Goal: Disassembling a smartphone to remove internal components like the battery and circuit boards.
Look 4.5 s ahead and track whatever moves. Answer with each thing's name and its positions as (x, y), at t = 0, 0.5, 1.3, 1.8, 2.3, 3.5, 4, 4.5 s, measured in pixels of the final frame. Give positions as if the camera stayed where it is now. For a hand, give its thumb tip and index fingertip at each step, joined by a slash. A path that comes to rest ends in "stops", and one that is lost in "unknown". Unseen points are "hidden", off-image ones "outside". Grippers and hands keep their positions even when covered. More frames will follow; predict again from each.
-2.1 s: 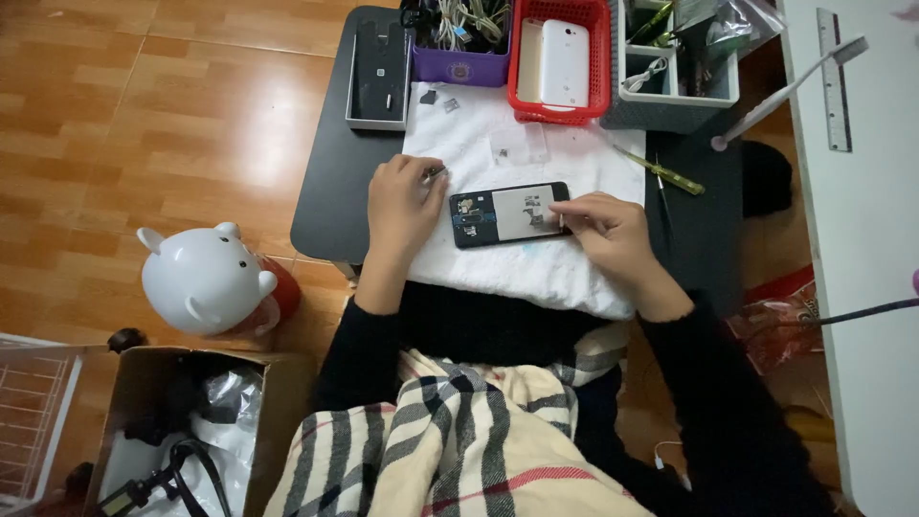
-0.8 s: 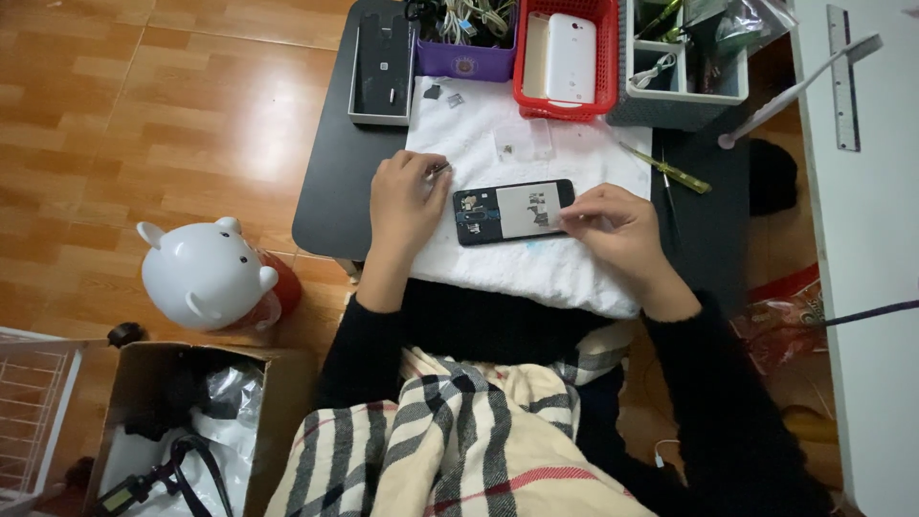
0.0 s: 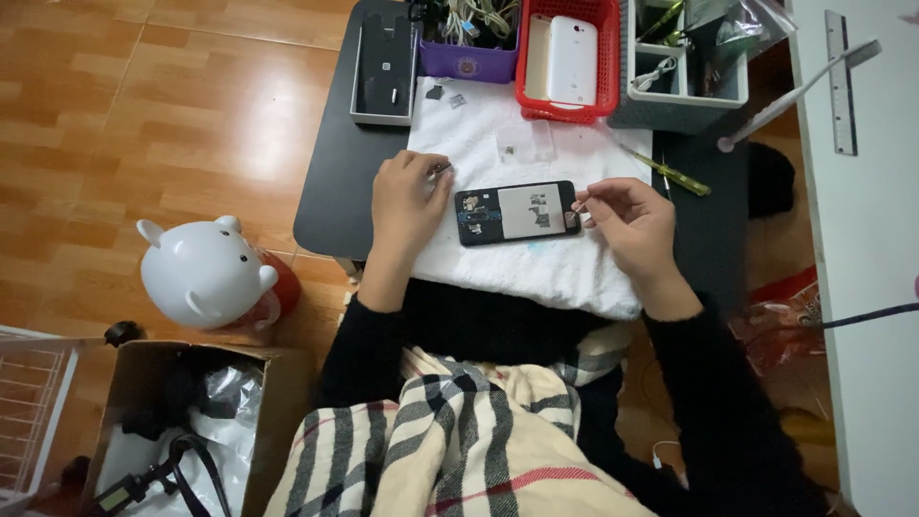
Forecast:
small metal pry tool: (580, 205) (525, 143) (564, 144) (588, 215) (587, 222) (609, 204) hidden hidden
left hand: (447, 174)/(444, 163) (447, 176)/(444, 164) (447, 175)/(445, 164) (448, 175)/(444, 164) (448, 175)/(444, 164) (493, 247)/(495, 165) (496, 246)/(501, 173) (497, 248)/(501, 172)
right hand: (587, 198)/(587, 189) (530, 134)/(539, 125) (553, 131)/(567, 118) (592, 206)/(602, 196) (591, 211)/(598, 203) (607, 205)/(601, 198) (595, 217)/(589, 184) (586, 223)/(586, 179)

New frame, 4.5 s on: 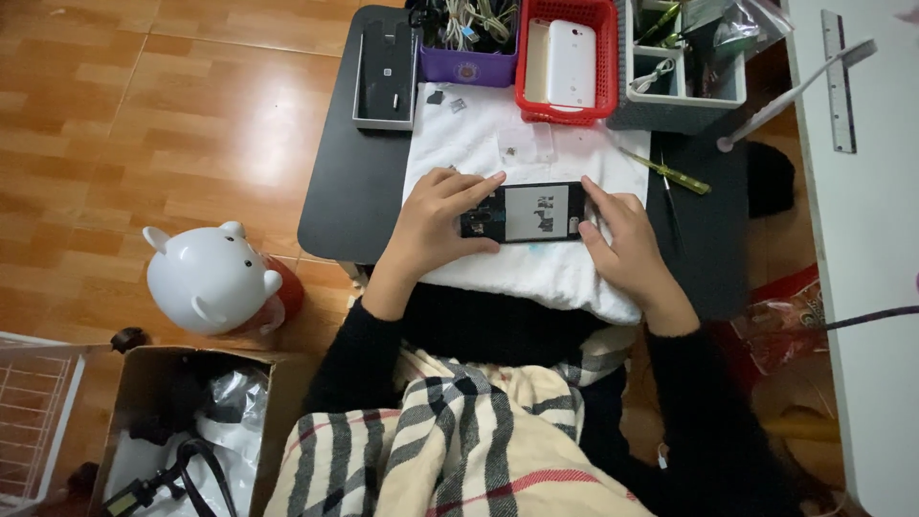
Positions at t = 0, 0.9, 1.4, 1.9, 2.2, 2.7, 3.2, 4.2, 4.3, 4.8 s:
left hand: (499, 249)/(502, 174) (504, 241)/(501, 194) (508, 242)/(501, 197) (507, 239)/(508, 198) (509, 234)/(506, 200) (507, 235)/(504, 199) (490, 244)/(492, 197) (481, 217)/(495, 201) (485, 220)/(492, 208) (501, 217)/(506, 208)
right hand: (586, 223)/(586, 180) (561, 238)/(568, 195) (562, 240)/(565, 197) (562, 237)/(565, 195) (565, 232)/(566, 196) (567, 229)/(566, 197) (576, 224)/(576, 191) (578, 209)/(574, 196) (575, 208)/(574, 201) (583, 213)/(589, 204)

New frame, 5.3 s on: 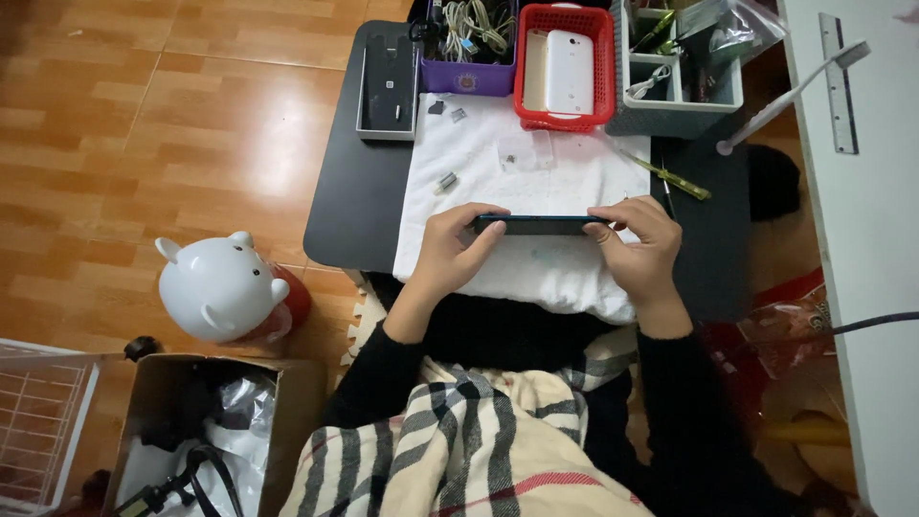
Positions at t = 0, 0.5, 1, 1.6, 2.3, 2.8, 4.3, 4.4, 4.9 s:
left hand: (502, 224)/(505, 214) (500, 225)/(505, 207) (483, 218)/(491, 228) (503, 223)/(503, 235) (507, 192)/(503, 201) (470, 137)/(474, 149) (495, 171)/(502, 171) (485, 200)/(495, 197) (472, 227)/(484, 215)

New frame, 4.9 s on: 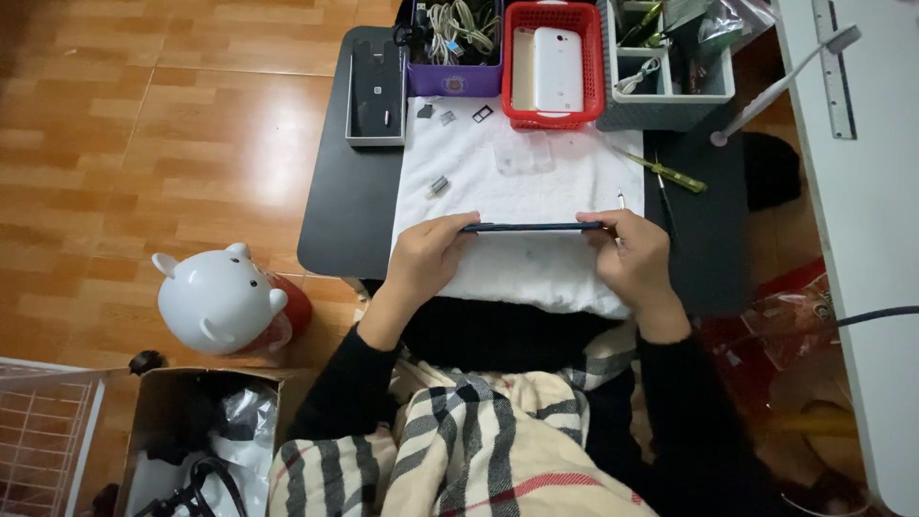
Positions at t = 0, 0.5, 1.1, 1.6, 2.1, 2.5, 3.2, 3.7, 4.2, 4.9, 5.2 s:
smartphone body with battery: (531, 227) (540, 236) (538, 241) (525, 244) (521, 239) (527, 240) (526, 244) (528, 242) (528, 244) (531, 261) (534, 268)
black phone midframe: (531, 225) (540, 233) (538, 238) (525, 243) (521, 238) (527, 239) (526, 242) (528, 241) (528, 243) (531, 252) (534, 254)
left hand: (465, 231)/(477, 218) (500, 222)/(505, 214) (555, 242)/(537, 236) (519, 240)/(469, 176) (488, 230)/(481, 207) (485, 231)/(487, 204) (487, 233)/(485, 226) (464, 230)/(491, 221) (463, 233)/(495, 220) (471, 268)/(503, 250) (476, 270)/(506, 259)
right hand: (586, 225)/(583, 219) (573, 241)/(582, 242) (573, 250)/(572, 241) (567, 256)/(566, 251) (570, 251)/(567, 248) (578, 248)/(577, 247) (573, 251)/(574, 248) (573, 252)/(574, 247) (583, 258)/(583, 232) (598, 265)/(585, 235) (599, 271)/(585, 241)

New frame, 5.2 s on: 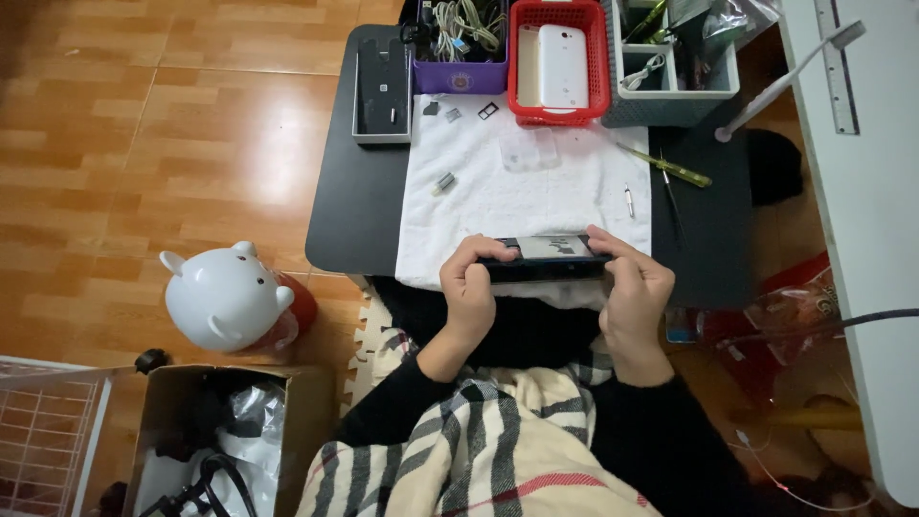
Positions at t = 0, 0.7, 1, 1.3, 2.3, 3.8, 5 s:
smartphone body with battery: (540, 264) (541, 276) (537, 287) (537, 296) (538, 274) (368, 219) (369, 201)
black phone midframe: (540, 250) (541, 253) (536, 261) (536, 268) (602, 182) (596, 194) (588, 207)
left hand: (483, 266)/(513, 256) (489, 269)/(504, 249) (486, 280)/(504, 267) (492, 292)/(504, 284) (527, 305)/(510, 257) (351, 245)/(363, 229) (466, 208)/(466, 172)
right hand: (605, 267)/(591, 237) (609, 263)/(598, 233) (570, 284)/(578, 248) (568, 292)/(570, 276) (644, 218)/(645, 217) (649, 207)/(642, 205) (644, 208)/(633, 205)

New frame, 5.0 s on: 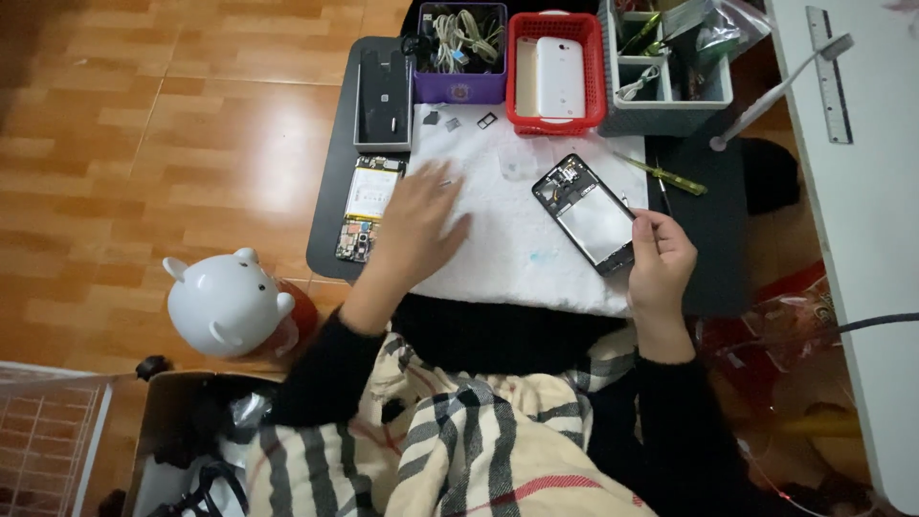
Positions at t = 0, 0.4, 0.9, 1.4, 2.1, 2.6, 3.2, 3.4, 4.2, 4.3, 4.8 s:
black phone midframe: (589, 214) (583, 218) (560, 243) stops
small metal pry tool: (629, 209) (629, 209) (629, 209) (629, 209) (573, 170) (574, 188) (584, 182) (579, 182) (573, 188) (572, 188) (581, 187)
small clear plastic box: (526, 159) (542, 151) (543, 158) (540, 158) (529, 162) stops
left hand: (468, 215)/(468, 179) (513, 178)/(519, 174) (508, 163)/(527, 149) (526, 163)/(523, 154) (569, 264)/(566, 235) stops
right hand: (644, 215)/(633, 212) (631, 223)/(625, 219) (648, 228)/(648, 226) (627, 220)/(642, 216) (575, 155)/(578, 163) (566, 175)/(577, 186) (578, 169)/(593, 179) (574, 171)/(586, 177) (567, 174)/(581, 182) (566, 174)/(578, 183) (552, 179)/(549, 177)

